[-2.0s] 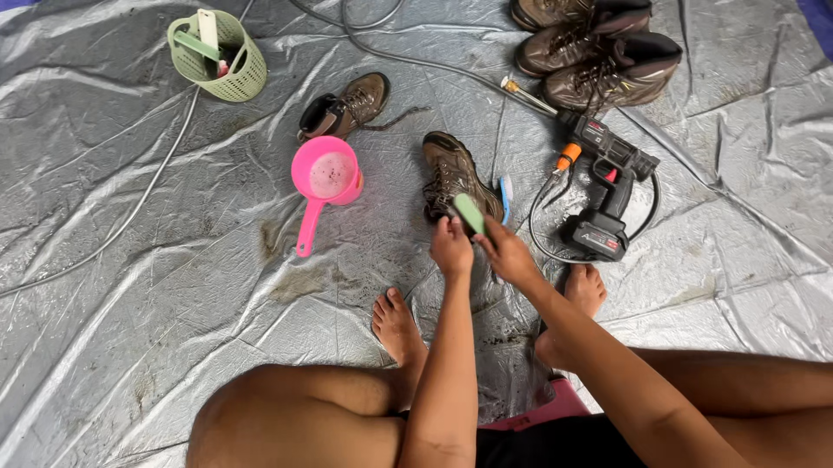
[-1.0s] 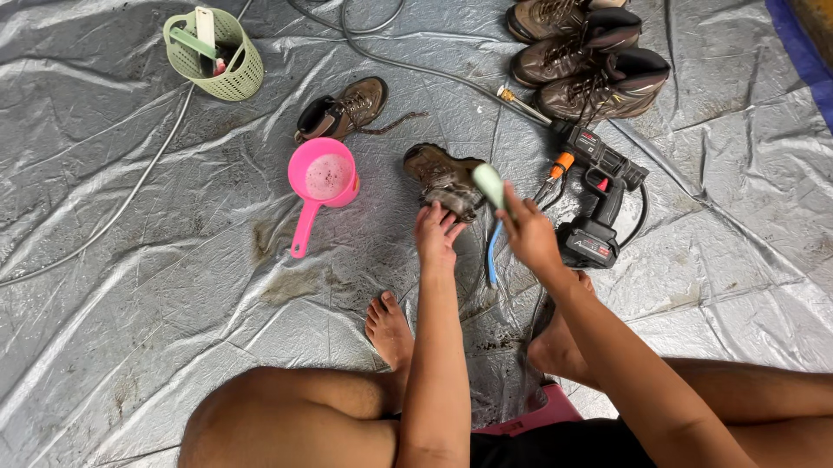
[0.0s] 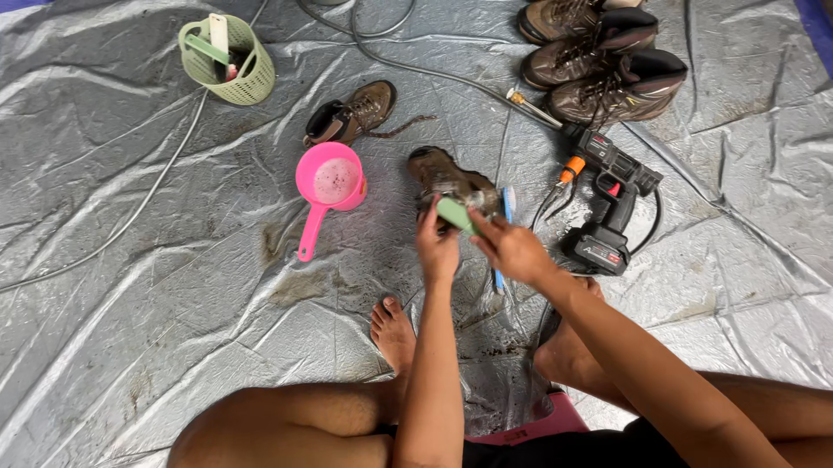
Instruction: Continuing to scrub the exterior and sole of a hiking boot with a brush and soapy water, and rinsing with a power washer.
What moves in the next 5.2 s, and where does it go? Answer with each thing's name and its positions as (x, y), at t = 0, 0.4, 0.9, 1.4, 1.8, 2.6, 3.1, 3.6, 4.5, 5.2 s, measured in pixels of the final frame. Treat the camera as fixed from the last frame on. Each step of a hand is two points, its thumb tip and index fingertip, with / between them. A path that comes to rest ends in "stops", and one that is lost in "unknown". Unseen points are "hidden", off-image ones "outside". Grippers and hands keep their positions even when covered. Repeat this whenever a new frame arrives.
soapy brown hiking boot: (452, 186) (447, 191) (442, 203) (441, 203) (457, 199) (462, 196) (458, 203) (460, 196) stops
light green scrub brush: (457, 214) (468, 209) (450, 236) (426, 232) (448, 214) (472, 201) (467, 196) (471, 213) (466, 231) (491, 226)
left hand: (459, 228)/(437, 194) (458, 242)/(443, 211) (452, 255)/(413, 233) (443, 241)/(425, 236) (449, 239)/(433, 228) (454, 232)/(445, 219) (445, 239)/(436, 228) (453, 232)/(440, 220) (439, 222)/(449, 216) (472, 260)/(459, 248)
right hand: (473, 241)/(468, 214) (483, 234)/(477, 209) (476, 259)/(459, 239) (444, 247)/(433, 238) (463, 233)/(453, 221) (478, 226)/(474, 218) (481, 217)/(475, 213) (486, 235)/(474, 216) (473, 264)/(461, 243) (492, 255)/(487, 230)

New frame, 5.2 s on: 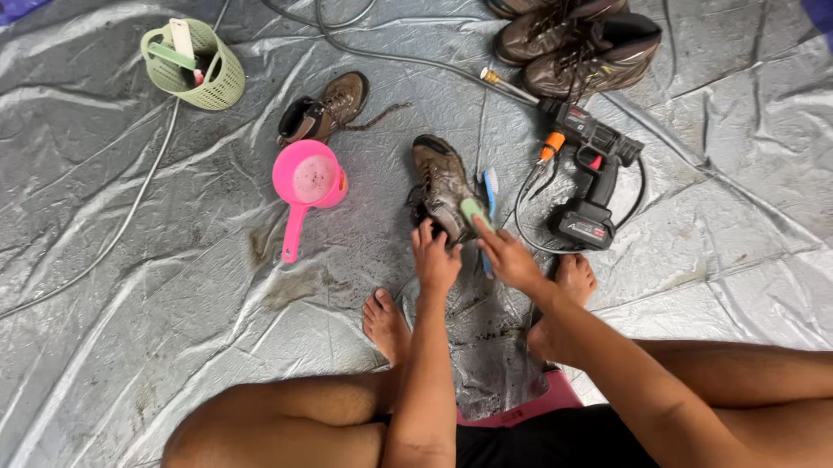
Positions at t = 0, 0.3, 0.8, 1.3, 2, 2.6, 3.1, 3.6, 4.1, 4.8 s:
soapy brown hiking boot: (446, 189) (440, 179) (445, 162) (444, 166) (440, 161) (429, 167) (422, 183) (425, 187) (394, 225) (372, 229)
light green scrub brush: (475, 214) (478, 180) (442, 176) (427, 198) (434, 184) (449, 160) (440, 184) (459, 167) (333, 174) (325, 171)
left hand: (460, 249)/(447, 238) (465, 209)/(448, 207) (457, 209)/(447, 177) (421, 196)/(421, 192) (422, 178)/(425, 181) (417, 181)/(398, 176) (411, 193)/(369, 144) (422, 194)/(382, 159) (365, 217)/(346, 214) (343, 236)/(330, 233)
right hand: (478, 244)/(471, 219) (489, 220)/(475, 189) (468, 207)/(444, 192) (449, 226)/(431, 216) (453, 204)/(430, 188) (461, 187)/(454, 153) (456, 210)/(452, 185) (466, 186)/(468, 168) (346, 183)/(343, 166) (340, 179)/(330, 163)

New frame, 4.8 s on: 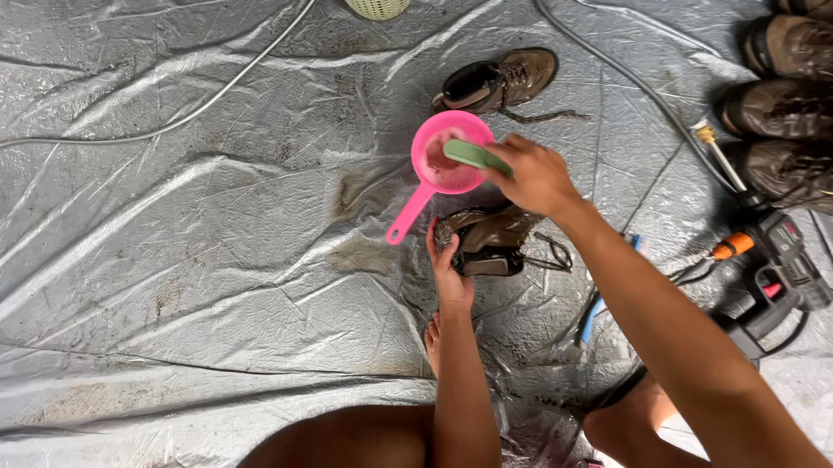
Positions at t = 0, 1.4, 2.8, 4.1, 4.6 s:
soapy brown hiking boot: (485, 239) (592, 228) (588, 242) (561, 246) (558, 256)
light green scrub brush: (474, 156) (641, 229) (622, 264) (555, 264) (626, 238)
left hand: (453, 233)/(433, 218) (603, 220)/(573, 181) (574, 241)/(562, 204) (512, 252)/(501, 236) (519, 257)/(505, 238)
right hand: (488, 174)/(482, 150) (629, 263)/(648, 232) (616, 296)/(630, 266) (560, 301)/(563, 265) (612, 262)/(628, 236)

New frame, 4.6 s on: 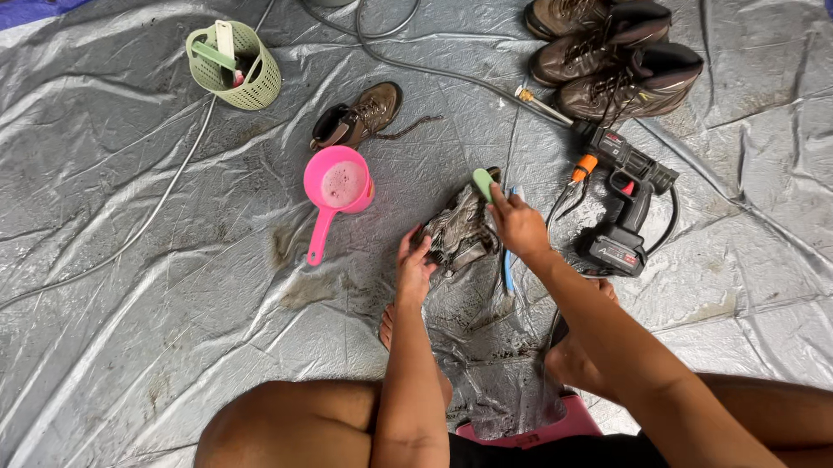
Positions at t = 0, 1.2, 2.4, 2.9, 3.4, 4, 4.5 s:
soapy brown hiking boot: (462, 225) (466, 207) (464, 171) (445, 190) (453, 196) (470, 219) (463, 221)
light green scrub brush: (485, 186) (442, 239) (488, 153) (472, 176) (464, 173) (494, 205) (498, 190)
left hand: (429, 237)/(417, 228) (430, 211)/(421, 219) (436, 176)/(440, 181) (442, 194)/(416, 190) (444, 209)/(439, 215) (449, 254)/(435, 206) (444, 227)/(422, 218)
right hand: (485, 208)/(488, 184) (454, 261)/(442, 238) (496, 192)/(491, 160) (471, 202)/(474, 176) (470, 205)/(466, 179) (494, 236)/(490, 218) (499, 218)/(495, 190)

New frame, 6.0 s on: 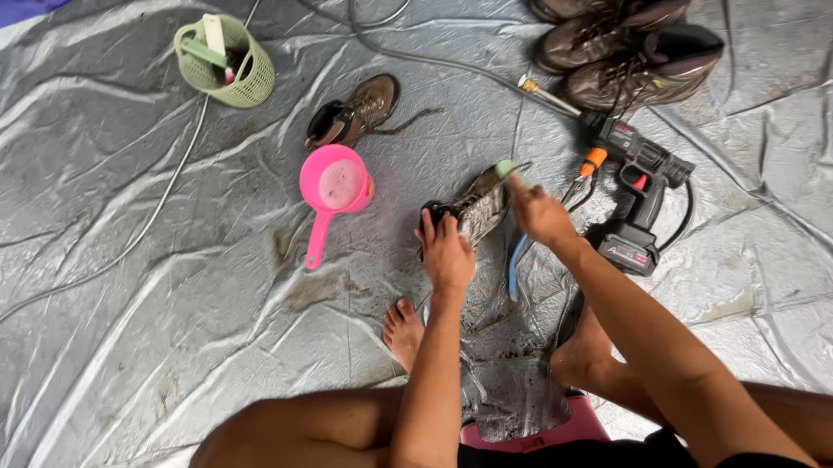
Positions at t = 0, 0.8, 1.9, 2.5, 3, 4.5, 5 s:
soapy brown hiking boot: (471, 212) (473, 213) (457, 213) (469, 229) (486, 265) (474, 247) (465, 242)
light green scrub brush: (508, 174) (478, 203) (507, 218) (502, 185) (508, 194) (461, 207) (459, 201)
left hand: (463, 239)/(455, 224) (458, 240)/(453, 229) (444, 228)/(429, 210) (468, 270)/(461, 247) (476, 271)/(460, 254) (452, 249)/(436, 252) (483, 269)/(440, 233)
right hand: (509, 205)/(505, 178) (488, 232)/(477, 205) (496, 245)/(506, 215) (501, 212)/(502, 189) (517, 216)/(506, 196) (488, 215)/(486, 205) (478, 222)/(467, 212)

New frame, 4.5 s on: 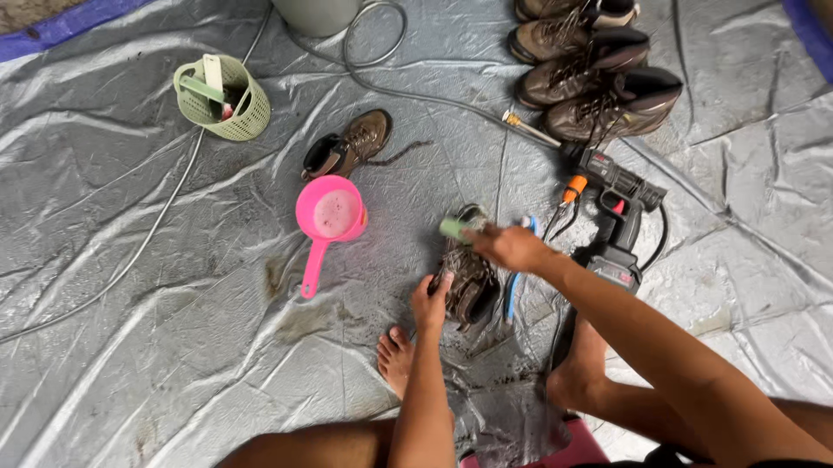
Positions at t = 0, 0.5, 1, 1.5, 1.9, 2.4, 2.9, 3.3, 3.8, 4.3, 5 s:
soapy brown hiking boot: (470, 269) (462, 264) (471, 266) (470, 267) (468, 262) (466, 246) (464, 262) (473, 269) (463, 262) (442, 237) (452, 226)
light green scrub brush: (457, 230) (457, 224) (456, 212) (453, 222) (473, 223) (478, 210) (485, 220) (496, 229) (516, 224) (502, 217) (486, 191)
left hand: (449, 271)/(432, 275) (481, 290)/(438, 256) (492, 290)/(464, 252) (489, 293)/(459, 258) (480, 298)/(451, 270) (447, 283)/(440, 249) (455, 273)/(415, 263) (451, 268)/(419, 277) (428, 243)/(428, 279) (466, 258)/(428, 220) (468, 242)/(436, 194)
right hand: (484, 238)/(481, 229) (475, 244)/(465, 235) (474, 229)/(469, 222) (472, 240)/(467, 231) (488, 242)/(481, 237) (489, 240)/(482, 232) (503, 253)/(489, 237) (500, 258)/(492, 237) (515, 243)/(514, 229) (508, 241)/(508, 225) (495, 215)/(491, 199)

